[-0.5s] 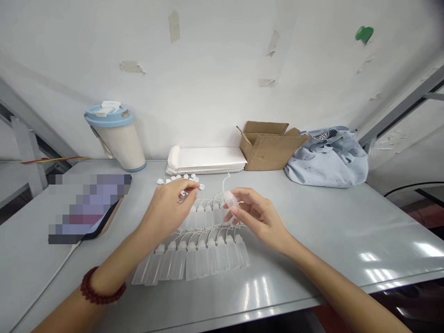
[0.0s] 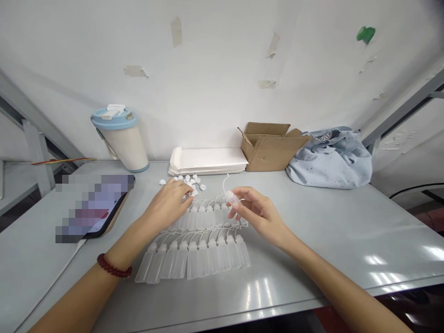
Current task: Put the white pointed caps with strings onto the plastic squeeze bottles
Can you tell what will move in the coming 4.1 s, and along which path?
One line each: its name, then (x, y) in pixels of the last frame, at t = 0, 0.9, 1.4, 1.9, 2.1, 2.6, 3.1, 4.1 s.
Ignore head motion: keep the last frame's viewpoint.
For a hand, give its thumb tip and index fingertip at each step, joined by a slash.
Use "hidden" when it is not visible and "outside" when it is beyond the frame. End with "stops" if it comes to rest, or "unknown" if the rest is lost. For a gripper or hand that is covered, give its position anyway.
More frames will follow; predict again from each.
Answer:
translucent plastic squeeze bottle: (233, 202) (228, 211) (235, 215) (236, 219) (234, 220) (231, 209) (235, 209) (236, 208)
white pointed cap: (194, 192) (216, 201) (220, 207) (220, 212) (219, 211) (217, 205) (219, 208) (219, 209)
left hand: (192, 195)/(193, 196) (218, 202)/(222, 201) (221, 206)/(225, 206) (225, 215)/(229, 213) (222, 213)/(225, 213) (222, 208)/(224, 204) (223, 208)/(217, 219) (225, 212)/(226, 210)
right hand: (234, 205)/(229, 197) (229, 213)/(221, 209) (234, 206)/(231, 204) (232, 207)/(227, 207) (230, 209)/(225, 208) (230, 207)/(227, 212) (231, 210)/(227, 208) (232, 211)/(227, 205)

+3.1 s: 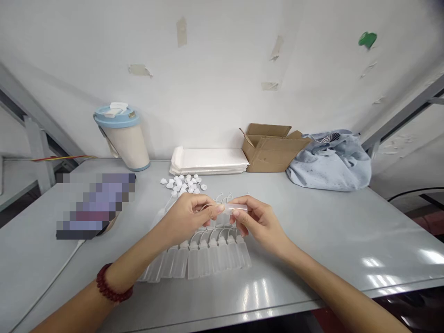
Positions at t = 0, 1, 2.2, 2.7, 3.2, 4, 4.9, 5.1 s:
white pointed cap: (221, 208) (221, 208) (221, 209) (224, 211) (222, 209) (224, 210) (224, 215) (224, 217)
left hand: (224, 208)/(218, 219) (227, 212)/(227, 210) (228, 214)/(226, 207) (228, 214)/(221, 221) (229, 213)/(224, 217) (228, 211)/(224, 230) (229, 219)/(228, 226) (225, 220)/(225, 224)
right hand: (232, 210)/(228, 208) (233, 211)/(228, 205) (235, 205)/(229, 207) (238, 198)/(240, 221) (235, 209)/(231, 204) (239, 206)/(235, 206) (239, 209)/(237, 211) (238, 206)/(237, 213)

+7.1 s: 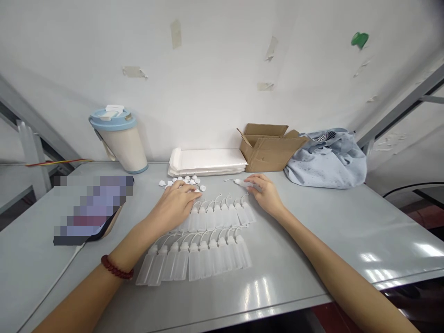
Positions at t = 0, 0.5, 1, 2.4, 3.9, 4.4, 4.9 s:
translucent plastic squeeze bottle: (248, 213) (248, 213) (250, 211) (233, 213) (237, 207) (234, 216) (237, 213)
white pointed cap: hidden (202, 193) (206, 199) (220, 209) (225, 207) (224, 212) (223, 211)
left hand: (194, 197)/(204, 198) (205, 197)/(207, 196) (211, 200)/(209, 204) (224, 210)/(223, 214) (225, 212)/(226, 216) (227, 210)/(217, 232) (225, 208)/(222, 226)
right hand: (249, 186)/(243, 185) (250, 198)/(260, 204) (253, 211)/(266, 215) (233, 206)/(226, 211) (241, 200)/(241, 219) (236, 210)/(236, 219) (239, 215)/(231, 208)

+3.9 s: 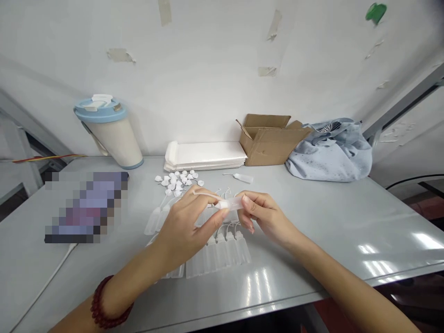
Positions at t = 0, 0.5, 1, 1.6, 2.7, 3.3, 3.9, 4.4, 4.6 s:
translucent plastic squeeze bottle: (235, 203) (232, 213) (234, 210) (231, 215) (251, 182) (249, 183) (249, 178) stops
white pointed cap: (223, 204) (221, 209) (217, 209) (218, 219) (240, 178) (241, 180) (242, 175) stops
left hand: (223, 209)/(224, 213) (225, 207)/(214, 229) (223, 205)/(220, 223) (233, 224)/(219, 235) (182, 189)/(182, 191) (191, 195)/(199, 198) (194, 188)/(199, 186) (197, 187)/(196, 184) (199, 190)/(200, 185)
right hand: (240, 196)/(240, 216) (235, 206)/(235, 215) (237, 211)/(229, 205) (238, 203)/(233, 217) (249, 180)/(253, 177) (248, 184)/(250, 183) (252, 182)/(249, 182) (252, 183)/(247, 181) (243, 203)/(253, 210)

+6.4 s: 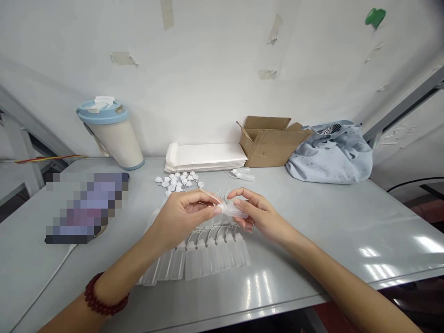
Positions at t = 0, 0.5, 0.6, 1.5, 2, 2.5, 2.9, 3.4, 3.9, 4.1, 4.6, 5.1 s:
left hand: (222, 209)/(223, 208) (225, 209)/(227, 207) (225, 207)/(225, 212) (220, 203)/(217, 216) (222, 205)/(224, 210) (224, 212)/(224, 212) (223, 208)/(218, 226) (223, 210)/(222, 221) (222, 208)/(217, 227) (221, 210)/(216, 227) (220, 210)/(221, 215) (221, 207)/(212, 230)
right hand: (234, 198)/(229, 201) (234, 198)/(230, 201) (234, 198)/(229, 202) (226, 212)/(226, 206) (233, 206)/(226, 210) (235, 203)/(231, 213) (235, 203)/(230, 210) (233, 203)/(228, 211) (232, 203)/(231, 216) (233, 199)/(246, 217) (228, 208)/(226, 207) (233, 213)/(224, 210)

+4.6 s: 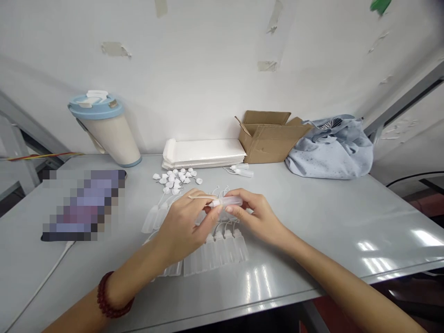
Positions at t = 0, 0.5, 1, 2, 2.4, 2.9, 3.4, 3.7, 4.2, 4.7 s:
translucent plastic squeeze bottle: (232, 201) (229, 209) (229, 203) (250, 176) stops
white pointed cap: (216, 203) (217, 208) (219, 200) (239, 177) stops
white pointed cap: hidden hidden hidden hidden hidden hidden (194, 187) (202, 191) (212, 198) (222, 213)
left hand: (218, 206)/(219, 212) (219, 203)/(210, 227) (208, 197)/(207, 206) (194, 192)/(203, 187) (190, 192)/(200, 190) (192, 194)/(200, 193) (195, 187)/(198, 184) (208, 193)/(205, 190) (216, 203)/(214, 195) (224, 215)/(226, 201)
right hand: (226, 205)/(224, 203) (231, 209)/(223, 206) (231, 196)/(232, 208) (253, 179)/(250, 176) (235, 195)/(234, 197) (232, 206)/(229, 210) (231, 203)/(228, 205) (230, 202)/(228, 198) (227, 222)/(229, 225) (238, 224)/(245, 216)

